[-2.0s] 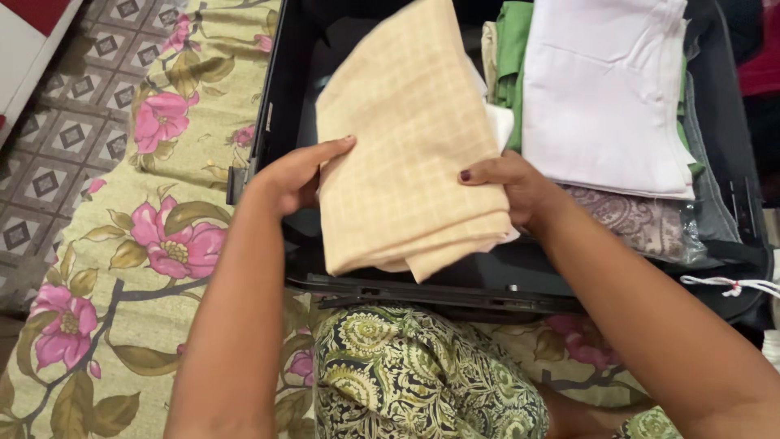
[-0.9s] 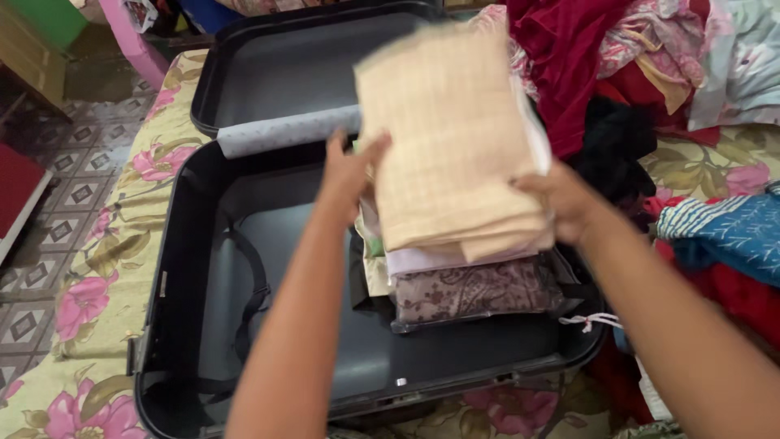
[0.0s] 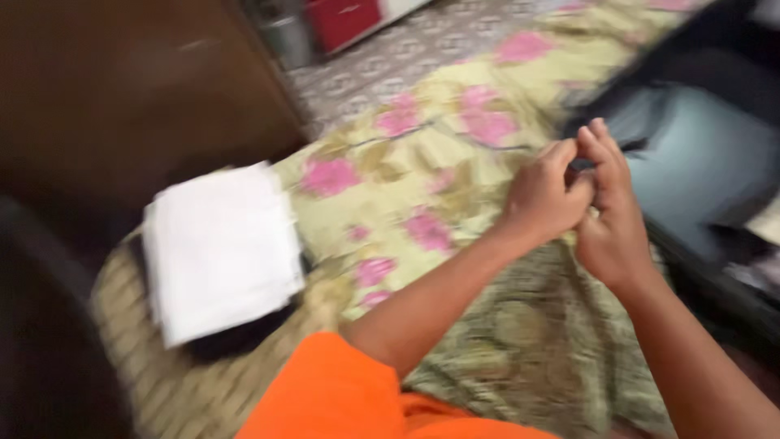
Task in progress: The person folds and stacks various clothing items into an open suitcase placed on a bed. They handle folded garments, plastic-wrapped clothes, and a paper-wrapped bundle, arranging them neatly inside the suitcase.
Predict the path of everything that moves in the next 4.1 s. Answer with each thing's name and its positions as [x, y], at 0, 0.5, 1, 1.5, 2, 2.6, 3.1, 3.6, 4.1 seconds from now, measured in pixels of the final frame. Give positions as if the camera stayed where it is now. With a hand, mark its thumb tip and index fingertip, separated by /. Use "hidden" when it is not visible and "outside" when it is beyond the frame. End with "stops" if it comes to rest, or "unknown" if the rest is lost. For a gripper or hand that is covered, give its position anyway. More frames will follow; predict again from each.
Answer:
white folded clothes stack: [223, 250] [223, 250] [253, 243] [238, 243] [236, 247] [394, 179] [764, 362] outside outside
left hand: [589, 174]/[585, 150] [328, 187]/[307, 175] [233, 231]/[200, 239] [201, 246]/[189, 256] [190, 243]/[202, 247] [314, 175]/[336, 131] [639, 302]/[645, 273] outside outside
right hand: [581, 190]/[585, 132] [470, 174]/[440, 158] [472, 191]/[433, 184] [477, 193]/[445, 188] [498, 202]/[452, 195] [631, 229]/[557, 213] outside outside outside

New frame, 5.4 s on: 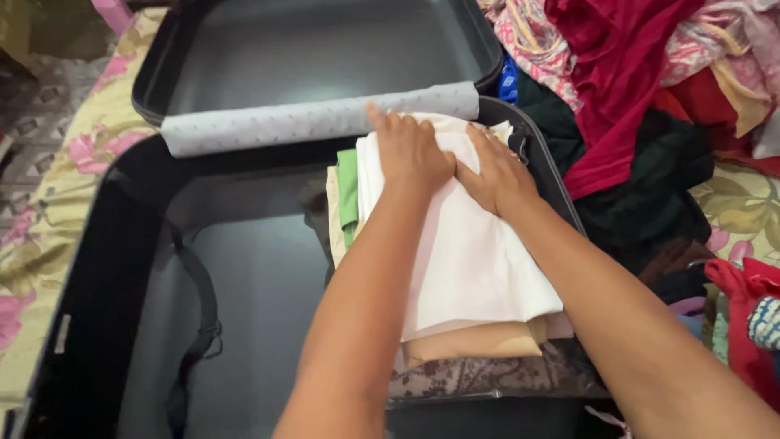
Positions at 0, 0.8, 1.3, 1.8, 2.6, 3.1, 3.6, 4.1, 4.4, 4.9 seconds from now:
white folded clothes stack: [463, 244] [464, 239] [461, 242] [462, 238] [454, 233] [447, 250] stops
left hand: [444, 155]/[418, 135] [438, 126]/[422, 140] [447, 158]/[421, 123] [453, 197]/[432, 156] [496, 281]/[465, 220] [498, 304]/[466, 242] outside outside unknown
right hand: [454, 161]/[476, 124] [455, 159]/[475, 123] [459, 158]/[480, 121] [464, 170]/[478, 130] [491, 270]/[495, 218] [494, 285]/[504, 232] outside unknown

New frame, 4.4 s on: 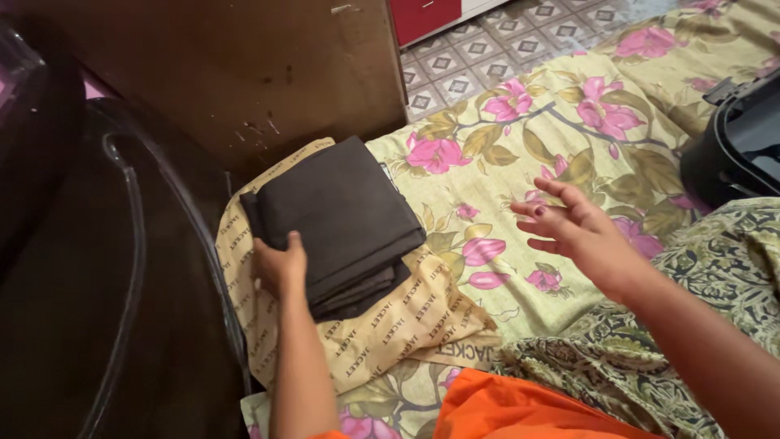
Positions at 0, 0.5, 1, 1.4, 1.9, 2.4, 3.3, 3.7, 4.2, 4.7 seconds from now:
dark folded trousers: [335, 213] [336, 216] [507, 148] outside outside outside outside outside outside outside
black suitcase strap: [779, 161] [779, 161] [779, 161] [779, 161] [779, 161] [779, 161] [754, 98] [767, 87] stops
left hand: [293, 233]/[255, 239] [289, 235]/[292, 227] [554, 206]/[594, 135] outside outside outside [752, 96]/[759, 91] [765, 111]/[775, 72] [733, 197]/outside outside
right hand: [541, 213]/[534, 182] [582, 208]/[555, 193] [714, 209]/[658, 199] outside outside outside outside outside outside outside

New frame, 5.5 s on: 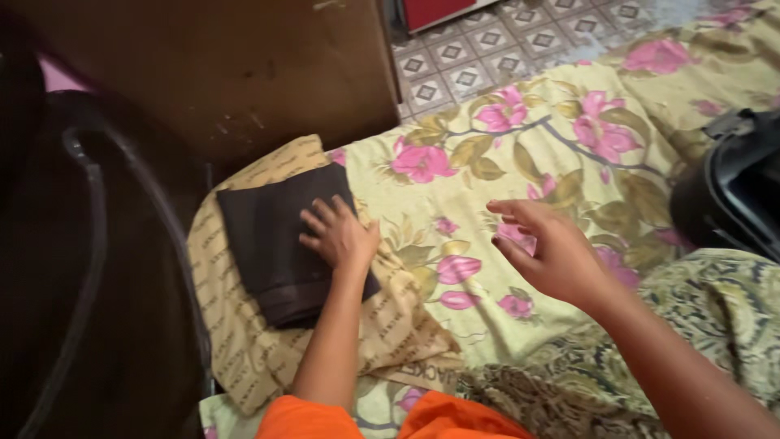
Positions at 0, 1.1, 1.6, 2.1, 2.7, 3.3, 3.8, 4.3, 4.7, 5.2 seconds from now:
dark buttoned waistcoat: [290, 244] hidden [718, 246] [729, 211] outside outside outside outside outside outside
right hand: [498, 240]/[491, 206] [594, 257]/[605, 225] outside/[733, 288] outside outside outside outside outside outside outside

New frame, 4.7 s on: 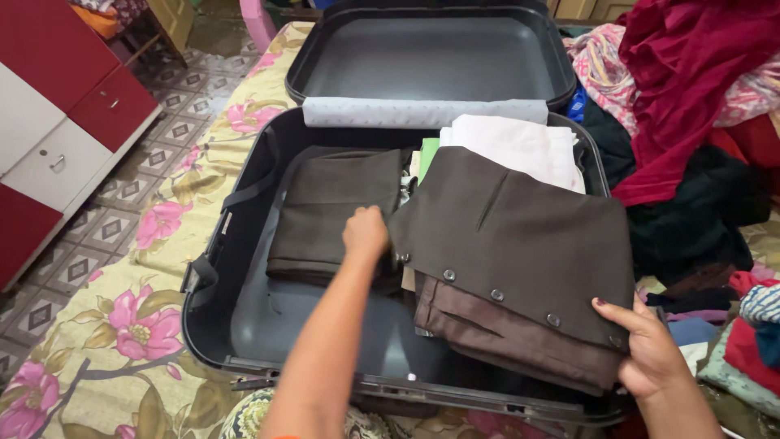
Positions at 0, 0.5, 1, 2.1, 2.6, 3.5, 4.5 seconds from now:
dark folded trousers: [331, 210] [329, 196] [287, 212] [233, 194] [239, 194] [354, 219] [345, 221]
dark buttoned waistcoat: [518, 262] [533, 266] [521, 145] [366, 215] [366, 216] [427, 184] [403, 225]
left hand: [383, 223]/[376, 214] [292, 197]/[298, 190] [223, 205]/[232, 198] [217, 206]/[223, 193] [241, 207]/[244, 188] [315, 238]/[281, 223] [287, 246]/[268, 237]
right hand: [602, 306]/[599, 279] [621, 309]/[615, 288] [522, 93]/[513, 44] [342, 291]/[321, 263] [343, 275]/[344, 244] [398, 233]/[406, 212] [415, 342]/[405, 316]

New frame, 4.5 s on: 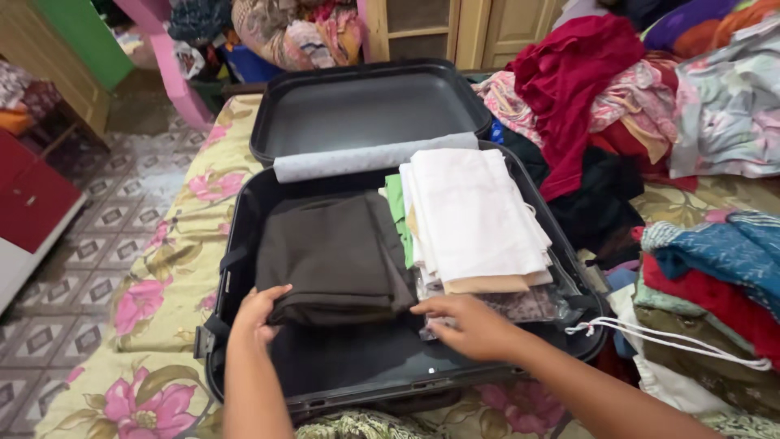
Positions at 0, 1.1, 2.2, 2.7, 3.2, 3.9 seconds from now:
dark folded trousers: [331, 256] [464, 157] [437, 195] stops
dark buttoned waistcoat: [390, 244] [559, 170] [547, 195] hidden hidden hidden
left hand: [287, 288]/[262, 286] [421, 199]/[402, 181] [354, 313]/[327, 286] outside outside outside
right hand: [431, 330]/[416, 312] [596, 264]/[563, 254] [525, 311]/[520, 293] outside outside outside

